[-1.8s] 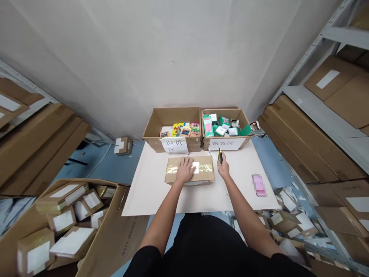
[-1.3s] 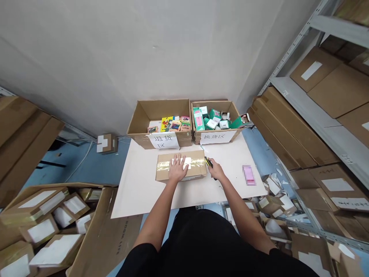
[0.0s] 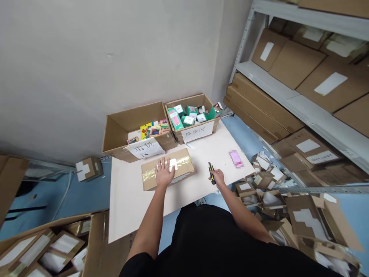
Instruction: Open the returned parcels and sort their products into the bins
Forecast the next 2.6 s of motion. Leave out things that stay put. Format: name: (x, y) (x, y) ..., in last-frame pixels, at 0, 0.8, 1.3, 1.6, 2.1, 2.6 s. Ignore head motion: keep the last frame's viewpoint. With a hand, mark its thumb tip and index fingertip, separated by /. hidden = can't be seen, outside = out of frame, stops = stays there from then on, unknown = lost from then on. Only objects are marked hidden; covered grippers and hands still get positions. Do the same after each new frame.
larger taped cardboard box: (168, 169) (171, 170) (170, 168) (177, 167) (175, 166) (179, 169)
yellow and black utility knife: (212, 173) (214, 165) stops
left hand: (174, 167)/(169, 159) (168, 169)/(163, 158) (165, 164)/(156, 165) (166, 164)/(164, 174) (162, 167)/(161, 176) (164, 173)/(161, 165)
right hand: (210, 171)/(212, 171) (181, 180)/(179, 170) (179, 166)/(180, 159) (176, 164)/(186, 151) (181, 161)/(184, 146) (195, 160)/(195, 154)

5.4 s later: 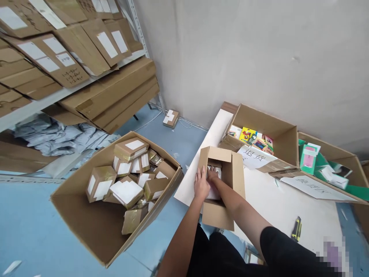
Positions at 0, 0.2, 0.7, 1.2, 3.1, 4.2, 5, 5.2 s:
larger taped cardboard box: (220, 187) (220, 188) (217, 186) (211, 180) (206, 175) stops
pink-covered book: hidden (213, 188) (211, 188) (228, 175) (237, 191) (243, 191) (282, 187) (280, 176)
clear plastic bag: hidden (213, 189) (212, 191) (235, 185) (246, 194) (251, 196) hidden hidden
left hand: (206, 182)/(203, 166) (205, 183)/(203, 167) (204, 181)/(202, 166) (198, 177)/(197, 162) (220, 198)/(220, 190) unknown

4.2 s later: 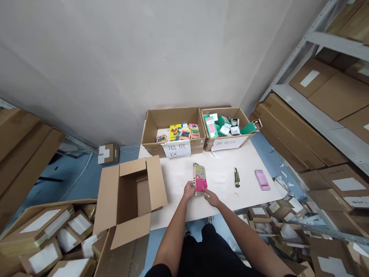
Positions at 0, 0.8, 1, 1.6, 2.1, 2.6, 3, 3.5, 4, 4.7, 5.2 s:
larger taped cardboard box: (133, 198) (133, 198) (133, 198) (133, 198) (133, 198) (133, 198) (133, 198) (133, 198) (133, 198) (138, 199) (143, 200)
pink-covered book: (200, 178) (206, 158) (201, 151) (194, 155) (185, 142) (186, 158) (163, 133) stops
clear plastic bag: (200, 180) hidden hidden hidden hidden hidden hidden (198, 190) (210, 182) (173, 171) (140, 198)
right hand: (204, 196)/(203, 188) (234, 174)/(232, 168) (225, 179)/(222, 167) (225, 169)/(218, 161) (209, 163)/(207, 148) (198, 162)/(197, 158) (178, 135)/(180, 128) (215, 198)/(212, 189) unknown

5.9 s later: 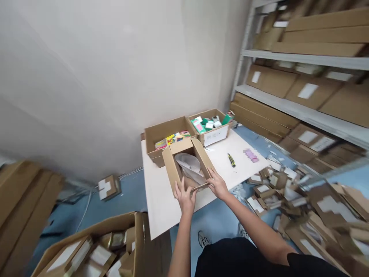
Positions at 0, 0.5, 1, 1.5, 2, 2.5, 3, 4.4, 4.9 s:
larger taped cardboard box: (187, 165) (275, 147) outside (252, 192) stops
clear plastic bag: (189, 166) (292, 149) outside outside hidden hidden hidden hidden hidden
small taped cardboard parcel: (66, 259) (66, 259) (66, 259) (66, 259) (66, 259) (66, 259) (66, 259) (66, 259) (65, 276)
left hand: (195, 189)/(195, 189) (290, 169)/(286, 168) outside outside (338, 170)/(347, 167) (247, 154)/(250, 147) (143, 208)/(139, 198) outside unknown
right hand: (209, 184)/(205, 183) (303, 176)/(301, 172) outside outside outside (270, 155)/(268, 150) (167, 185)/(160, 179) (87, 260)/(66, 263) (89, 269)/(70, 271)

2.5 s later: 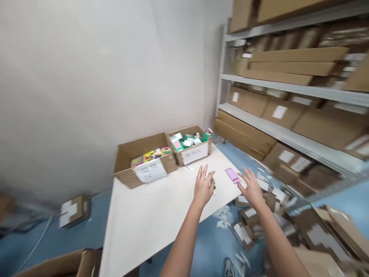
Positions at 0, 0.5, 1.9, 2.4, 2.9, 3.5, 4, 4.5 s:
small taped cardboard parcel: outside outside outside outside outside (86, 231) (173, 202) (168, 201)
left hand: (211, 181)/(215, 173) (63, 262)/(63, 245) outside unknown
right hand: (238, 182)/(236, 175) (111, 222)/(105, 214) outside outside outside (103, 231)/(92, 226) (180, 209)/(179, 210) (171, 210)/(173, 195)

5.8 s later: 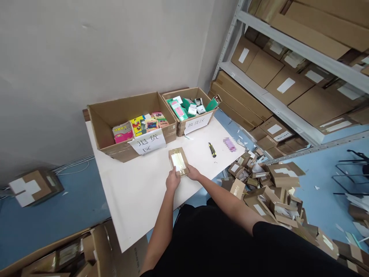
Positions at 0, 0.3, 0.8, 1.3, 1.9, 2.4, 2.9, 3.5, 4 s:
yellow and black utility knife: (212, 150) (212, 150) (212, 150) (200, 152) (181, 155) (192, 166) (207, 183) (216, 165) (208, 165)
small taped cardboard parcel: (179, 162) (180, 161) (183, 160) (184, 161) (184, 161) (184, 161) (186, 160) (188, 167) (188, 167)
left hand: (178, 175)/(175, 167) (179, 174)/(176, 160) (188, 171)/(177, 161) (188, 173)/(179, 163) (192, 171)/(183, 161) (189, 174)/(183, 160) (189, 173)/(184, 159) (198, 169)/(189, 162) (192, 170)/(188, 163)
right hand: (186, 174)/(183, 163) (196, 166)/(194, 156) (215, 150)/(216, 146) unknown

